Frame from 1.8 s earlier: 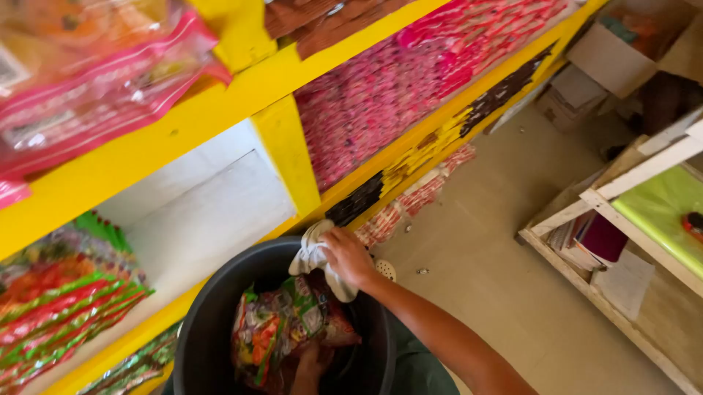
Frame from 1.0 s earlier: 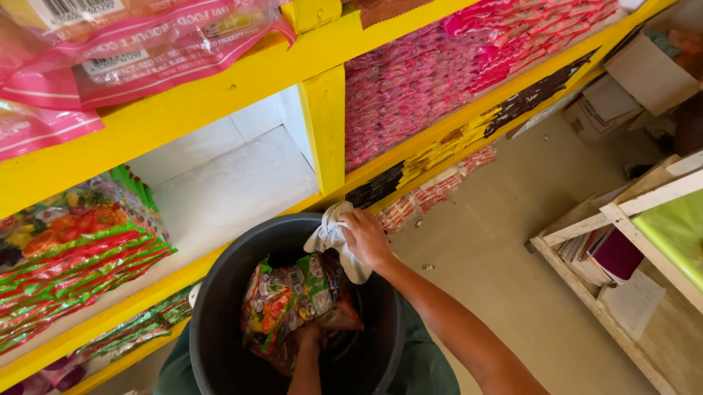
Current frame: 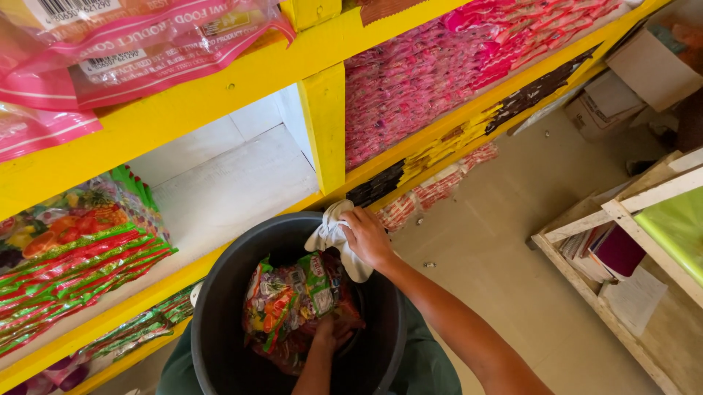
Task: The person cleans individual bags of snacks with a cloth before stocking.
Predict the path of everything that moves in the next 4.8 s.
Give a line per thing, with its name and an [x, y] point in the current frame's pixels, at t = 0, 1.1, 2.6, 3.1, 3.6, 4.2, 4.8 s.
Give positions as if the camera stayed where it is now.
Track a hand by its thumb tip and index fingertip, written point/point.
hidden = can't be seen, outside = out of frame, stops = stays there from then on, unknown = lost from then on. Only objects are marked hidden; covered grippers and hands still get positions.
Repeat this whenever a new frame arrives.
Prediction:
pink-edged clear bag of fruit jellies: [345, 314] [345, 314] [348, 308] [349, 308] [349, 308] [334, 303] [298, 337]
left hand: [335, 311]/[341, 312] [336, 309]/[340, 312] [337, 312]/[343, 310] [336, 313]/[341, 313] [338, 315]/[340, 315] [334, 306]/[330, 311] [288, 351]/[290, 354]

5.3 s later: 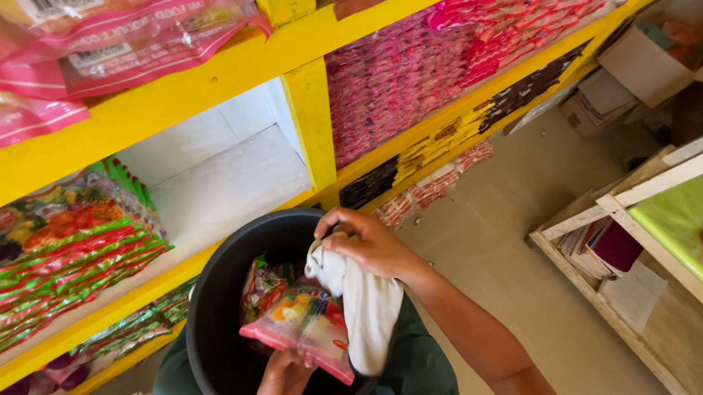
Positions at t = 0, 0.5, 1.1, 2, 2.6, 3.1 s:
off-white cloth: [360, 296] [326, 313] [317, 249] [323, 307] [315, 315] [328, 303]
pink-edged clear bag of fruit jellies: [302, 327] [289, 320] [308, 330] stops
left hand: [301, 353]/[304, 323] [302, 353]/[309, 330] [305, 360]/[307, 324] [305, 372]/[307, 338] stops
right hand: [325, 245]/[321, 238] [318, 286]/[314, 251] [315, 297]/[309, 265] [318, 281]/[322, 267] [313, 304]/[310, 277] [330, 289]/[327, 267]

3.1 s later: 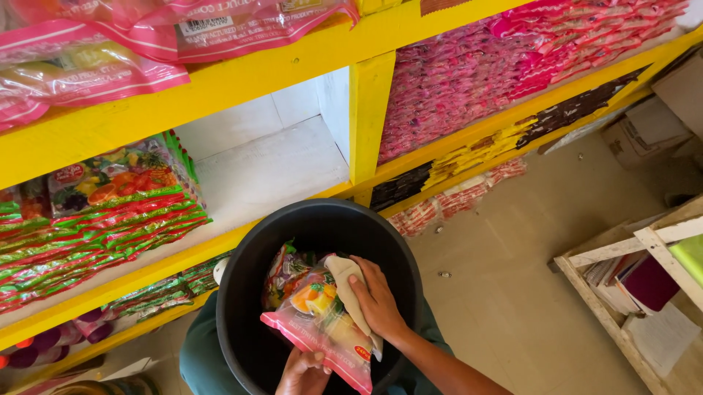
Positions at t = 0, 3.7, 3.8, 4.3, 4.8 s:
off-white cloth: [349, 292] [326, 296] [332, 282] [363, 253] [377, 252]
pink-edged clear bag of fruit jellies: [322, 318] [318, 344] [316, 336] [322, 303] [323, 294]
left hand: [319, 356]/[322, 322] [284, 375]/[263, 320] [265, 370]/[236, 311] [282, 335]/[284, 310] [274, 310]/[281, 298]
right hand: [354, 279]/[353, 257] [300, 298]/[310, 270] [308, 276]/[318, 251] [353, 219]/[366, 206] [379, 207]/[385, 201]

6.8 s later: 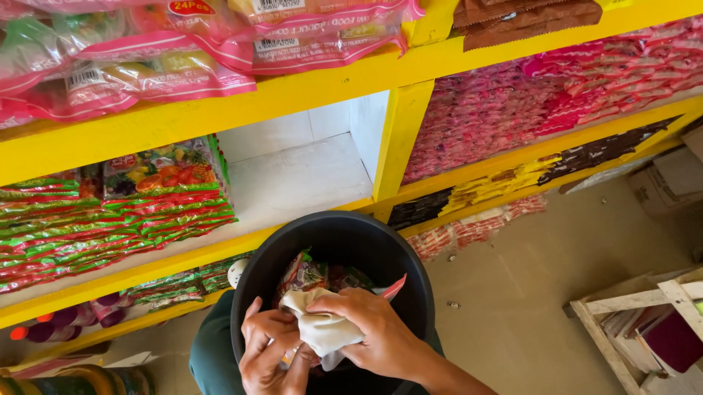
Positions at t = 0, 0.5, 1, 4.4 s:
off-white cloth: [321, 323] [354, 321] [333, 350] [372, 291]
pink-edged clear bag of fruit jellies: [346, 324] [328, 356] [367, 344] [311, 334]
left hand: [318, 340]/[308, 331] [321, 354]/[310, 348] [326, 363]/[313, 359] [212, 374]/[228, 360]
right hand: [330, 340]/[316, 302] [365, 334]/[349, 299] [337, 372]/[326, 329] [356, 311]/[366, 300]

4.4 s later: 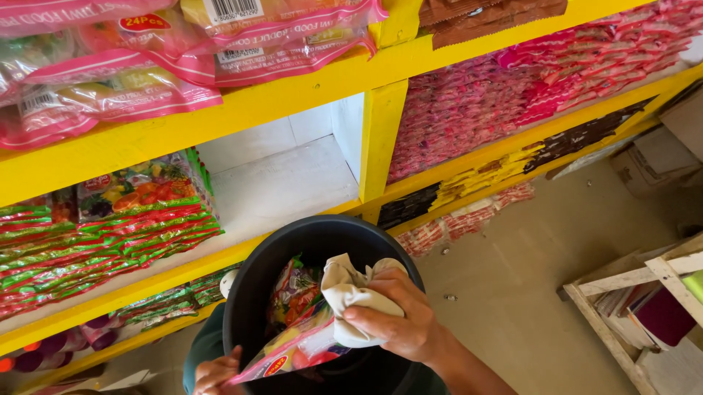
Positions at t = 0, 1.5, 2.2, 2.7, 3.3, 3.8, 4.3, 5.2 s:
off-white cloth: [357, 298] [361, 273] [328, 314] [337, 298] [343, 322] [343, 299] [339, 315] [335, 290]
pink-edged clear bag of fruit jellies: [304, 342] [313, 336] [306, 323] [312, 329] [319, 336] [329, 332] [321, 329] [305, 321]
left hand: [209, 390]/[225, 374] [262, 351]/[291, 331] [283, 355]/[302, 320] unknown
right hand: [343, 319]/[350, 308] [358, 283]/[360, 248] [311, 291]/[308, 274] [321, 273]/[319, 257] [334, 307]/[328, 296] [329, 288]/[325, 269] [326, 296]/[321, 273] [304, 277]/[307, 251]

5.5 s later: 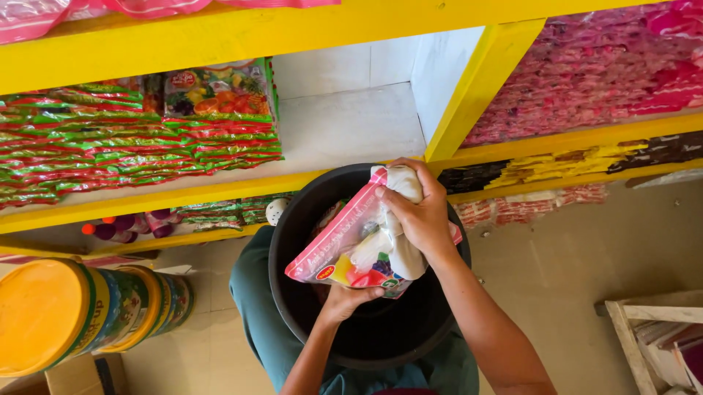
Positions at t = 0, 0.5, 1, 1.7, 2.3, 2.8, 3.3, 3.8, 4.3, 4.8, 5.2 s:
off-white cloth: [402, 219] [388, 203] [362, 260] [351, 268] [354, 264] [345, 271] [385, 245] [376, 238] [417, 259] [422, 271] [413, 291]
pink-edged clear bag of fruit jellies: [360, 244] [365, 250] [359, 253] [353, 254] [351, 256] [350, 257] [332, 264] [340, 271] [359, 267] [363, 253] [367, 256]
left hand: [380, 290]/[367, 251] [355, 277]/[371, 265] [352, 285]/[360, 272] [347, 294]/[347, 272] [346, 300]/[344, 276] [350, 307]/[354, 292] [345, 309]/[343, 288] [349, 304]/[350, 295] [336, 295]/[333, 264] [349, 294]/[314, 259] [328, 292]/[327, 258]
right hand: [378, 189]/[389, 168] [372, 189]/[379, 156] [364, 263]/[362, 232] [342, 295]/[338, 258] [344, 296]/[343, 260] [342, 307]/[339, 271] [386, 257]/[392, 232] [374, 247]/[382, 221] [403, 232]/[385, 235] [395, 248]/[381, 237] [388, 270]/[378, 249]

